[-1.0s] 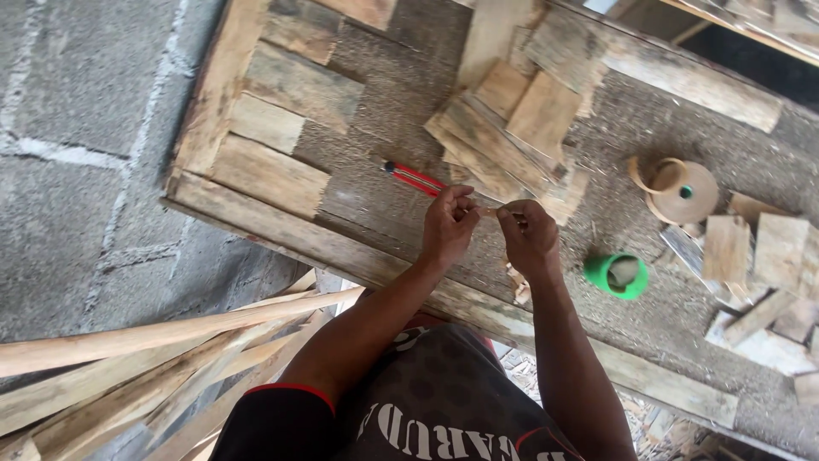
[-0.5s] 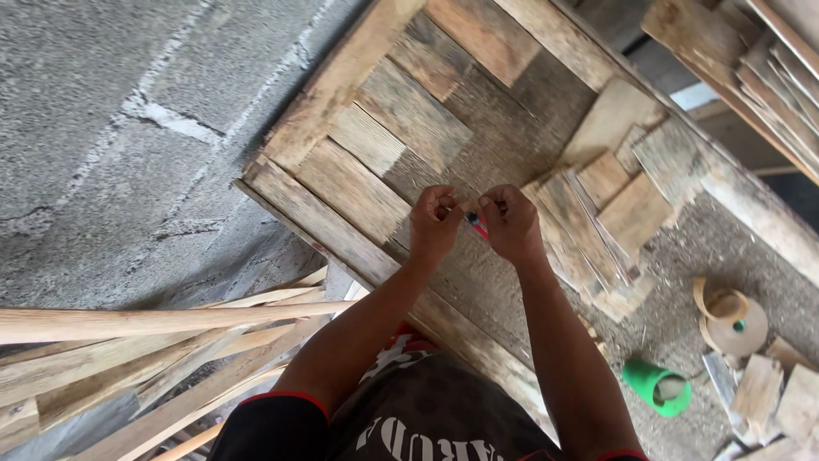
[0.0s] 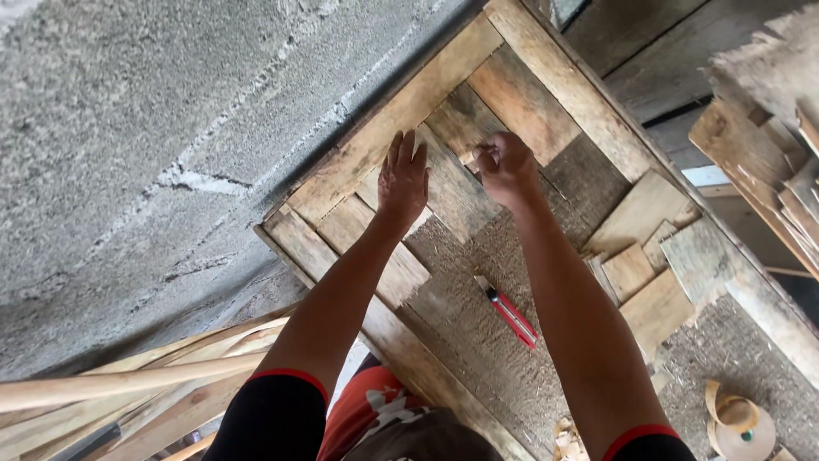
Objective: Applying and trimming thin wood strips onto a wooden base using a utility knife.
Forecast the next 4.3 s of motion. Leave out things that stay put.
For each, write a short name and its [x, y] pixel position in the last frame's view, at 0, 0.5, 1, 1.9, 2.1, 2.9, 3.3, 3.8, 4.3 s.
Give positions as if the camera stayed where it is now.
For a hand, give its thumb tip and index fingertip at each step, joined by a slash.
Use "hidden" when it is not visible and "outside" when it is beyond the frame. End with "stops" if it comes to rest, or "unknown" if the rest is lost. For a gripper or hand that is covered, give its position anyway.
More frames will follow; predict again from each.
short strip of brown paper tape: [470, 158] [431, 107] [427, 108] [425, 112] [425, 111] [425, 112] hidden hidden hidden
left hand: [427, 169]/[421, 142] [423, 146]/[420, 124] [430, 142]/[416, 116] [427, 144]/[415, 112] [427, 144]/[413, 111] [427, 139]/[413, 107] [428, 140]/[412, 109] stops
right hand: [477, 152]/[480, 152] [430, 103]/[432, 102] [435, 105]/[436, 105] [435, 109]/[438, 113] [430, 106]/[433, 106] [434, 98]/[445, 96] [432, 102]/[443, 90] [439, 89]/[445, 90] [433, 96]/[447, 92]

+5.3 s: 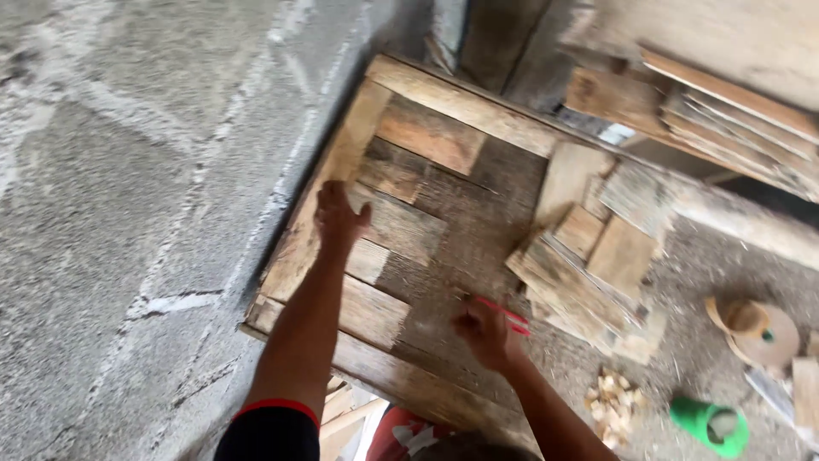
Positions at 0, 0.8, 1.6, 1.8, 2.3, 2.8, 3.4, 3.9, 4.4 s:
short strip of brown paper tape: [459, 293] [646, 440] [649, 432] [659, 444] [710, 449] [730, 439] [715, 425] [725, 428] [733, 435]
left hand: [368, 206]/[340, 182] [510, 362]/[491, 332] [582, 428]/[577, 397] [637, 436]/[632, 422] [710, 447]/[703, 443] [720, 429]/[720, 424] [712, 418]/[675, 379] [707, 409]/[671, 379] [732, 427]/[723, 399]
right hand: [457, 325]/[458, 324] [645, 439]/[643, 432] [648, 429]/[653, 433] [660, 450]/[665, 451] outside/[713, 457] [741, 449]/[751, 446] [721, 427]/[743, 428] [743, 446]/[771, 450] [742, 442]/[765, 440]

